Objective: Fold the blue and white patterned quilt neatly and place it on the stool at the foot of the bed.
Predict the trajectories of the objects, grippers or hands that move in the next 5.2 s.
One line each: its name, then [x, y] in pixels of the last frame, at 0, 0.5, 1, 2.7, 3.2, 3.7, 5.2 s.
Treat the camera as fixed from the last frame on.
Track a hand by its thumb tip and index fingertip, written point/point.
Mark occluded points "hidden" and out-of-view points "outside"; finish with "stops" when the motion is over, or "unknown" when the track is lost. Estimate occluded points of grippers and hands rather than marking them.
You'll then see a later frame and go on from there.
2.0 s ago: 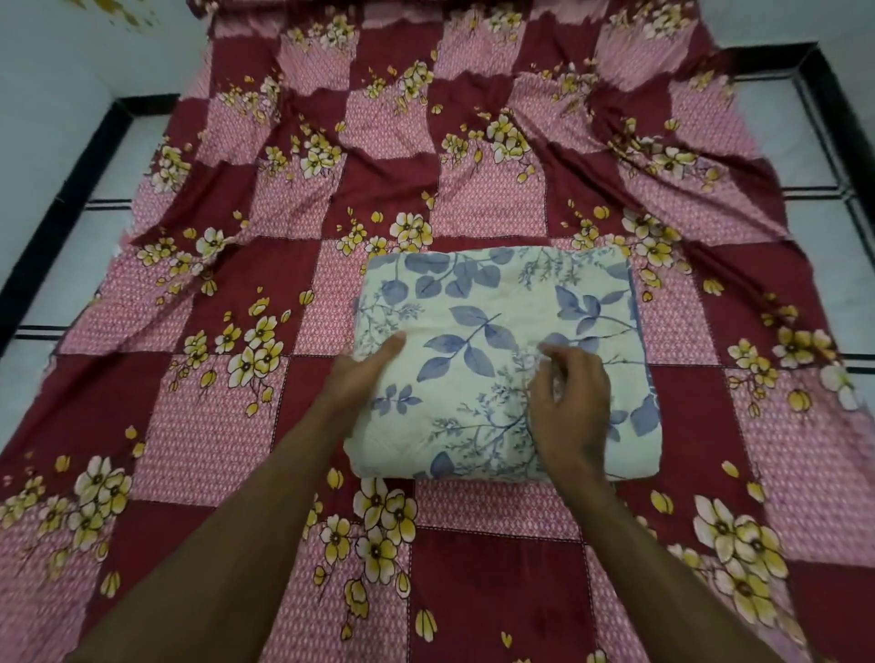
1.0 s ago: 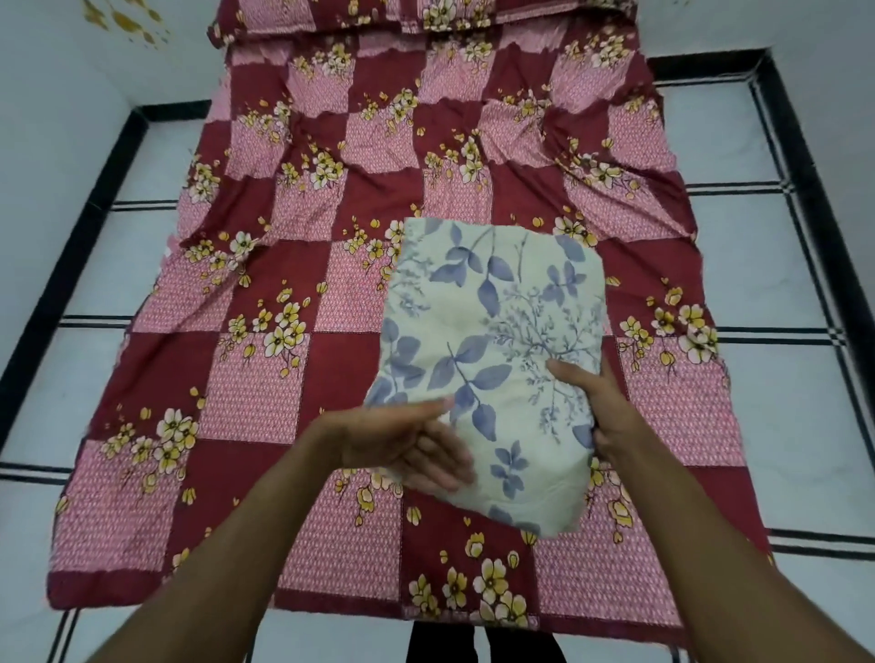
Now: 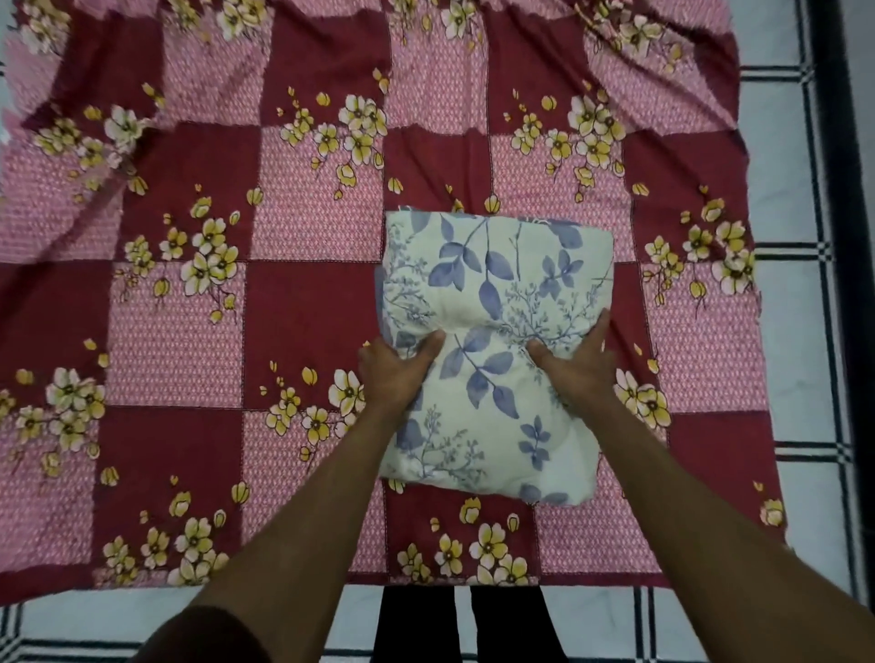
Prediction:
blue and white leaf-patterned quilt: [495, 353] [495, 355] [481, 361] hidden hidden hidden outside
left hand: [442, 329]/[396, 334] [449, 335]/[417, 335] [395, 391]/[371, 341] unknown
right hand: [530, 342]/[611, 313] [533, 339]/[616, 309] [583, 353]/[709, 237] unknown

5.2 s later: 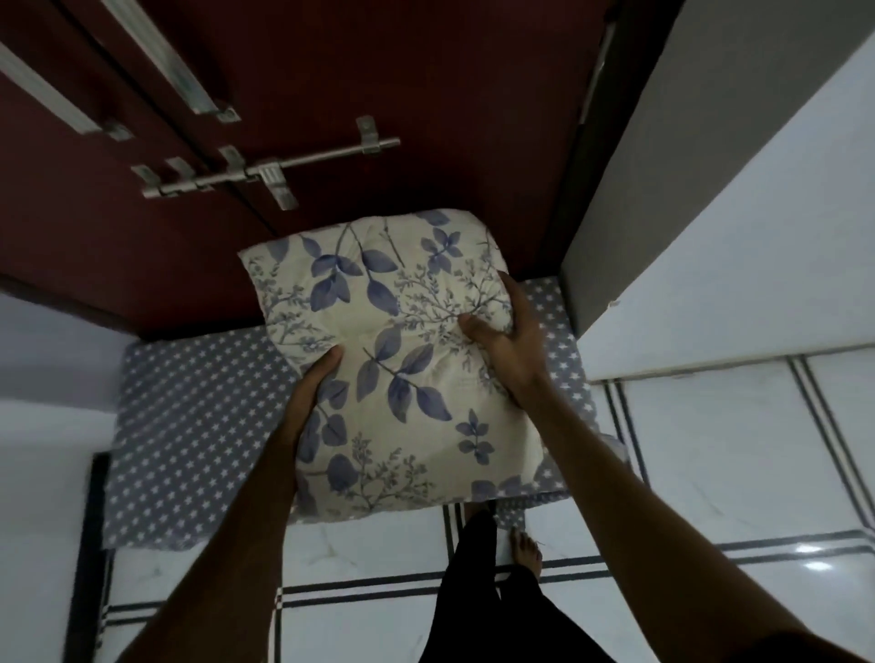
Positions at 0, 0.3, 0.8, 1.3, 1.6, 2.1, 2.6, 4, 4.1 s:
blue and white leaf-patterned quilt: [403, 362] [360, 351] [504, 367] [499, 361] stops
left hand: [326, 370]/[332, 364] [290, 347]/[299, 329] [447, 354]/[439, 354] [446, 349]/[408, 311] [480, 319]/[455, 288] [485, 323]/[460, 294] [494, 406]/[462, 366] [505, 416]/[489, 374] [502, 409]/[481, 368]
right hand: [462, 316]/[497, 273] [428, 305]/[461, 263] [556, 341]/[587, 313] [551, 342]/[554, 310] [519, 304]/[530, 273] [513, 314]/[528, 282] [537, 397]/[544, 362] [548, 411]/[562, 360] [531, 402]/[547, 362]

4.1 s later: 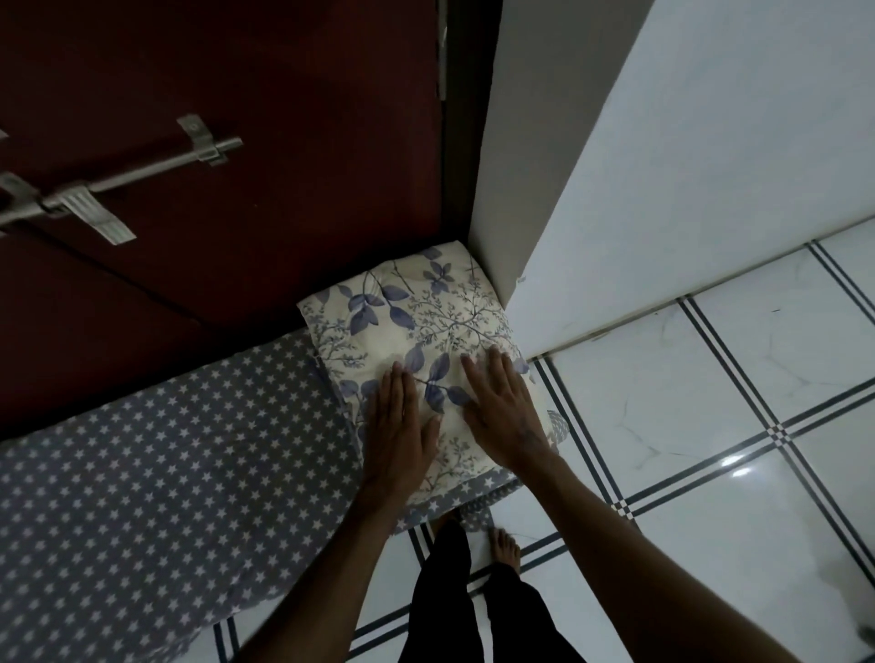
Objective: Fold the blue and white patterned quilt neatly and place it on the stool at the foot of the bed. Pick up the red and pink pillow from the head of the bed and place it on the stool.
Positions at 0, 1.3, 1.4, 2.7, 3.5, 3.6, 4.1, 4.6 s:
left hand: [435, 413]/[404, 376] [761, 523]/[738, 516] outside unknown
right hand: [462, 399]/[469, 353] outside outside unknown

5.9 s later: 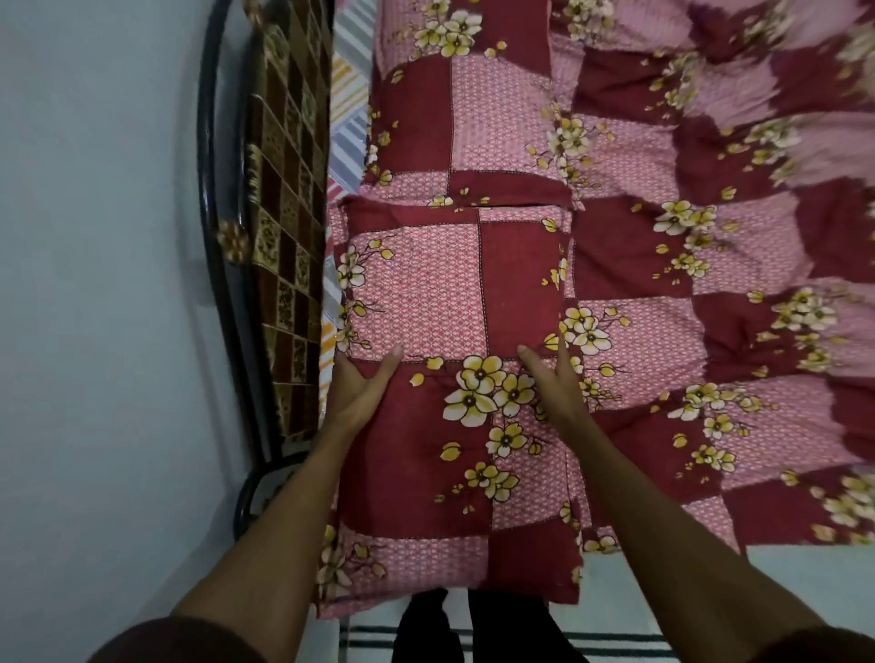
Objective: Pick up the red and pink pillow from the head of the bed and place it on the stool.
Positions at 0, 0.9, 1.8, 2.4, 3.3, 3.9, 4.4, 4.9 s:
red and pink floral pillow: [454, 396] hidden hidden hidden hidden hidden hidden outside

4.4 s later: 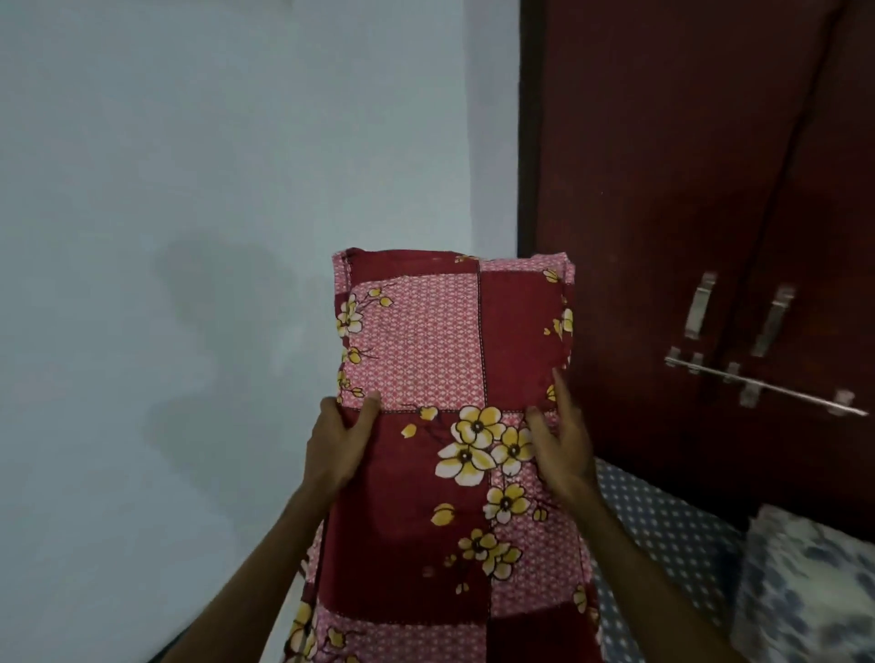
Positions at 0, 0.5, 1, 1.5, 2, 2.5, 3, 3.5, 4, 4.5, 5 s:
red and pink floral pillow: [454, 444] [494, 477] [502, 465] [502, 479] [504, 487] stops
left hand: [372, 391]/[354, 409] [460, 428]/[446, 434] [477, 423]/[465, 422] [479, 452]/[485, 435] [610, 483]/[617, 491] unknown
right hand: [528, 403]/[554, 365] [548, 463]/[582, 456] [546, 457]/[575, 448] [525, 481]/[544, 473] [639, 581]/[645, 571] unknown

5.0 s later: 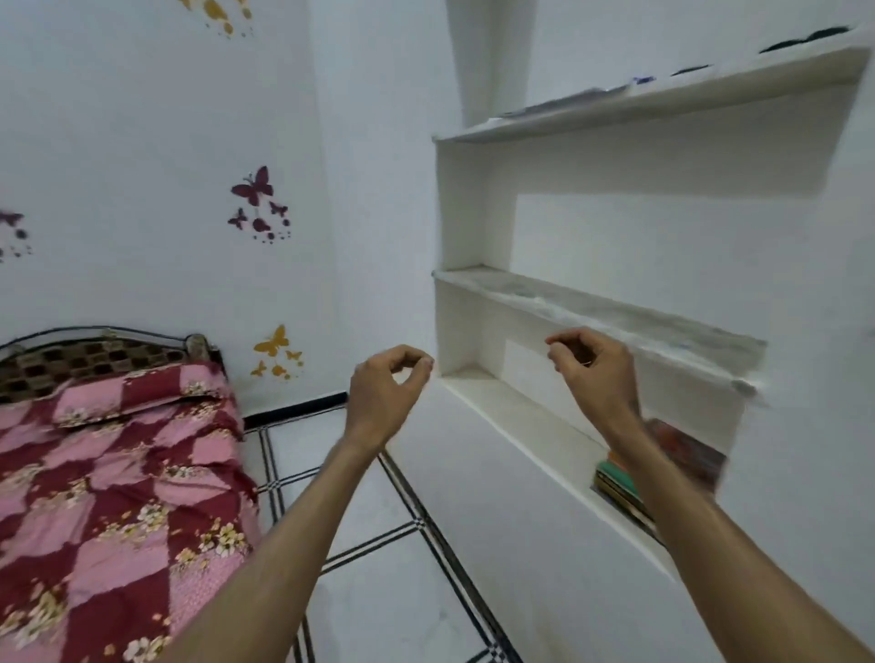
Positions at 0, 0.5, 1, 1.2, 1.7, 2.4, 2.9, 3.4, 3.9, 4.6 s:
red and pink floral pillow: [137, 392] [137, 392] [137, 392] [137, 392] [137, 392] [137, 392] [147, 385] [146, 382] [119, 324] [200, 260]
left hand: [425, 359]/[432, 366] [334, 295]/[338, 297] [274, 270]/[274, 272] [254, 254]/[255, 258] [184, 250]/[184, 253] [128, 289]/[105, 290] [126, 378]/[127, 395] [128, 372]/[125, 385] [129, 300]/[121, 312] [229, 232]/[243, 223]
right hand: [554, 348]/[544, 342] [406, 283]/[399, 280] [331, 259]/[327, 257] [303, 245]/[299, 243] [227, 243]/[223, 242] [143, 270]/[138, 267] [138, 356]/[137, 358] [128, 356]/[133, 367] [116, 287]/[99, 309] [182, 232]/[157, 222]

